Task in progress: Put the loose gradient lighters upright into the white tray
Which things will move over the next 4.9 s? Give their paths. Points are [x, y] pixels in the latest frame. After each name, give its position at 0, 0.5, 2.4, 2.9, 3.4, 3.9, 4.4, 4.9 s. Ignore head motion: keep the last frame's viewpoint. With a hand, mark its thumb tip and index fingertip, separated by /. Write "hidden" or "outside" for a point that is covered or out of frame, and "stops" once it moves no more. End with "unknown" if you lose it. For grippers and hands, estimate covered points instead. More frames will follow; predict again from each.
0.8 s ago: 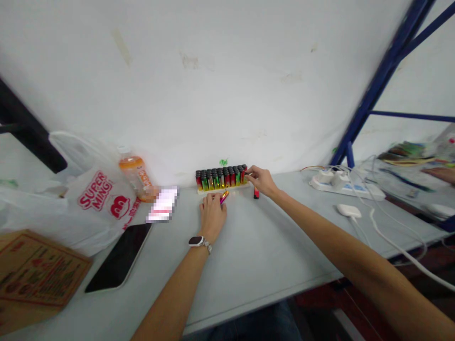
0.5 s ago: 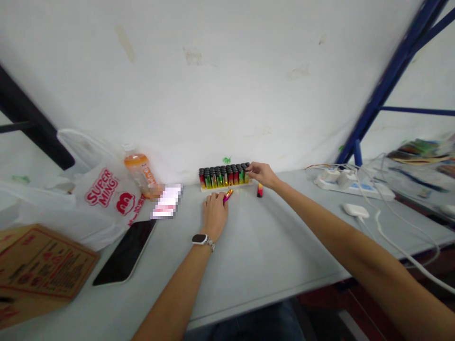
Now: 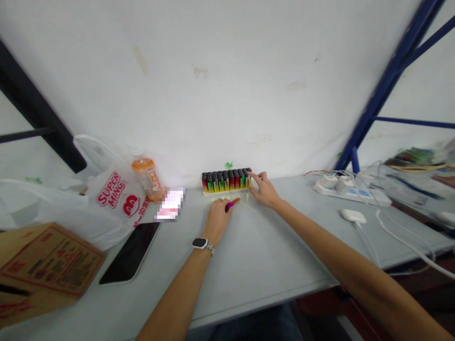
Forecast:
magenta-yellow gradient lighter: [232, 204] [228, 196] [249, 200] [253, 175] stops
red-yellow gradient lighter: [260, 193] [259, 192] hidden [262, 194] [262, 194] [259, 196] [236, 207] [229, 206]
left hand: [230, 207]/[233, 205] [234, 194]/[234, 198] unknown
right hand: [251, 187]/[247, 174] [245, 194]/[245, 189] [248, 194]/[249, 192] [254, 173]/[252, 172] [253, 176]/[249, 170] [264, 204]/[254, 200] [239, 211]/[229, 207] [236, 201]/[235, 192]

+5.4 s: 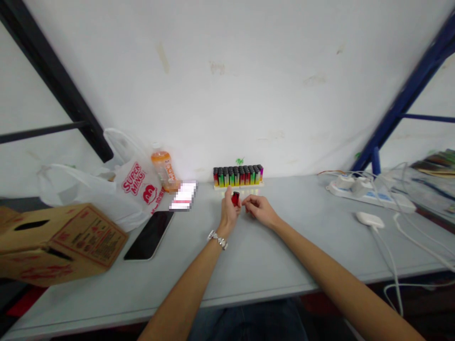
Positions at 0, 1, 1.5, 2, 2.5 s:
red-yellow gradient lighter: [235, 199] [246, 202] [267, 173] [262, 175] [263, 173]
left hand: [229, 188]/[238, 205] [238, 188]/[251, 205] [245, 193]/[251, 200] [246, 194]/[254, 202] [251, 202]/[249, 197]
right hand: [246, 206]/[243, 206] [247, 199]/[247, 196] [266, 172]/[264, 171] [262, 172]/[259, 170] [265, 186]/[264, 166]

